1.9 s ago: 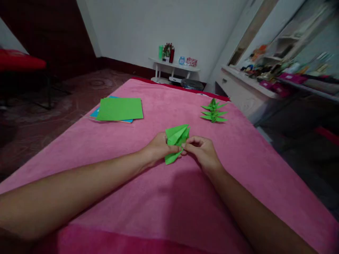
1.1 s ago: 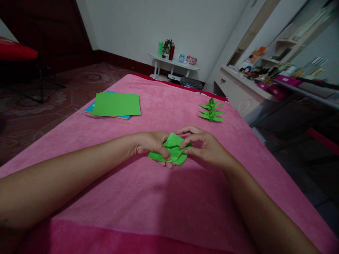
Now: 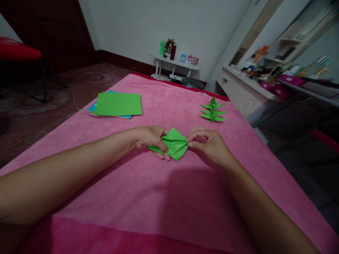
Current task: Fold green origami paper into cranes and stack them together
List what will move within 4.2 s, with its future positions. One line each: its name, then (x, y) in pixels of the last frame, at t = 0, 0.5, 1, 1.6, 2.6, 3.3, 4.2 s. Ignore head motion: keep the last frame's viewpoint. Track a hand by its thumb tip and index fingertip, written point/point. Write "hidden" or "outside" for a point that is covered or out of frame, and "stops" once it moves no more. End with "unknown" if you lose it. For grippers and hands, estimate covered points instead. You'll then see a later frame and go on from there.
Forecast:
partly folded green origami paper: (174, 145) (178, 135) (181, 133) (182, 133) (180, 130) (182, 131) (181, 142)
left hand: (172, 157)/(180, 149) (180, 146)/(183, 140) (187, 144)/(182, 131) (183, 144)/(182, 137) (177, 120)/(175, 123) (181, 132)/(178, 136) (177, 145)/(183, 127)
right hand: (187, 143)/(188, 143) (197, 128)/(193, 126) (183, 137)/(182, 137) (183, 135)/(184, 139) (182, 137)/(181, 135) (180, 136)/(180, 139) (184, 138)/(185, 138)

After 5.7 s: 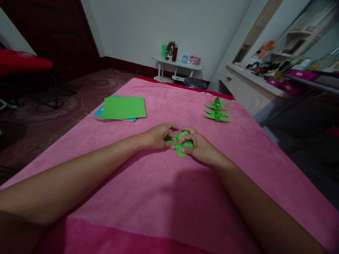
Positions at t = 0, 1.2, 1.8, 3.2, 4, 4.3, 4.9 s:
left hand: (175, 148)/(178, 146) (174, 153)/(180, 152) (176, 149)/(177, 150) (167, 145)/(174, 136) (177, 145)/(177, 137) (177, 142)/(178, 137) (178, 137)/(177, 137)
right hand: (181, 150)/(178, 146) (181, 152)/(179, 152) (180, 151)/(182, 154) (182, 150)/(188, 135) (184, 150)/(185, 133) (183, 148)/(182, 136) (183, 148)/(182, 136)

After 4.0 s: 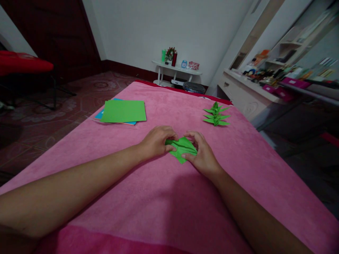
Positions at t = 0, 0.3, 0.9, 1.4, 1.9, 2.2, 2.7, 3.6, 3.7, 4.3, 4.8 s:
left hand: (177, 149)/(177, 142) (176, 146)/(177, 141) (177, 142)/(177, 141) (174, 142)/(178, 142) (171, 142)/(176, 144) (169, 144)/(175, 145) (175, 143)/(175, 145) (182, 143)/(183, 144) (182, 142)/(184, 144) (180, 141)/(180, 143) (184, 142)/(183, 143)
right hand: (184, 154)/(185, 137) (183, 152)/(181, 140) (183, 152)/(181, 140) (182, 153)/(179, 142) (181, 153)/(178, 144) (181, 154)/(177, 145) (182, 153)/(180, 145) (186, 144)/(191, 137) (186, 144)/(191, 135) (186, 144)/(187, 144) (185, 145)/(187, 147)

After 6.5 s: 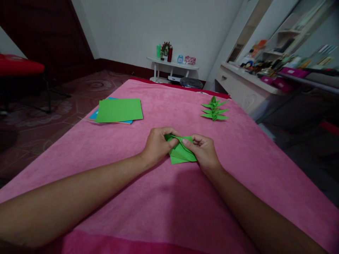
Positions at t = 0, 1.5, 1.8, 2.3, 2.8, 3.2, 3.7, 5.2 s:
partly folded green origami paper: (181, 150) (183, 149) (185, 136) (181, 137) (182, 139) (181, 139) (179, 143) (179, 140)
left hand: (176, 141)/(182, 139) (179, 147)/(181, 139) (181, 128)/(184, 126) (182, 132)/(183, 136) (181, 128)/(186, 139) (180, 128)/(185, 137) (183, 131)/(182, 140) (188, 141)/(184, 133)
right hand: (182, 141)/(185, 146) (184, 142)/(185, 142) (189, 136)/(192, 136) (191, 134)/(187, 139) (189, 136)/(189, 142) (188, 136)/(188, 142) (185, 140)/(188, 147) (192, 135)/(191, 136)

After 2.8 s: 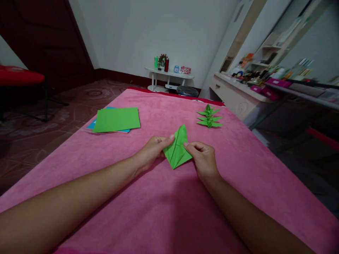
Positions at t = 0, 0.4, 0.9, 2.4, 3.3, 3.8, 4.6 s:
left hand: (176, 137)/(181, 147) (175, 137)/(180, 146) (178, 140)/(177, 148) (183, 150)/(180, 141) (183, 152)/(181, 142) (183, 154)/(182, 143) (183, 156)/(182, 145)

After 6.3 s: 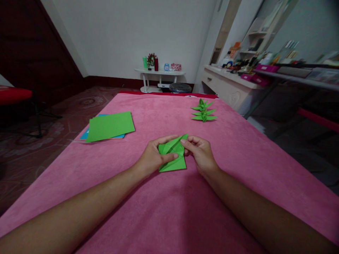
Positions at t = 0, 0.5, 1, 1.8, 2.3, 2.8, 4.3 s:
partly folded green origami paper: (173, 154) (171, 159) (171, 160) (170, 161) (174, 150) (173, 151) (169, 154)
left hand: (181, 156)/(179, 137) (175, 142)/(180, 145) (178, 145)/(180, 145) (177, 145)/(177, 147) (176, 143)/(176, 145) (176, 144)/(174, 145) (176, 144)/(173, 146)
right hand: (182, 140)/(185, 146) (179, 144)/(182, 148) (179, 144)/(181, 148) (176, 143)/(181, 150) (188, 138)/(189, 144) (187, 137)/(189, 145) (182, 140)/(181, 142)

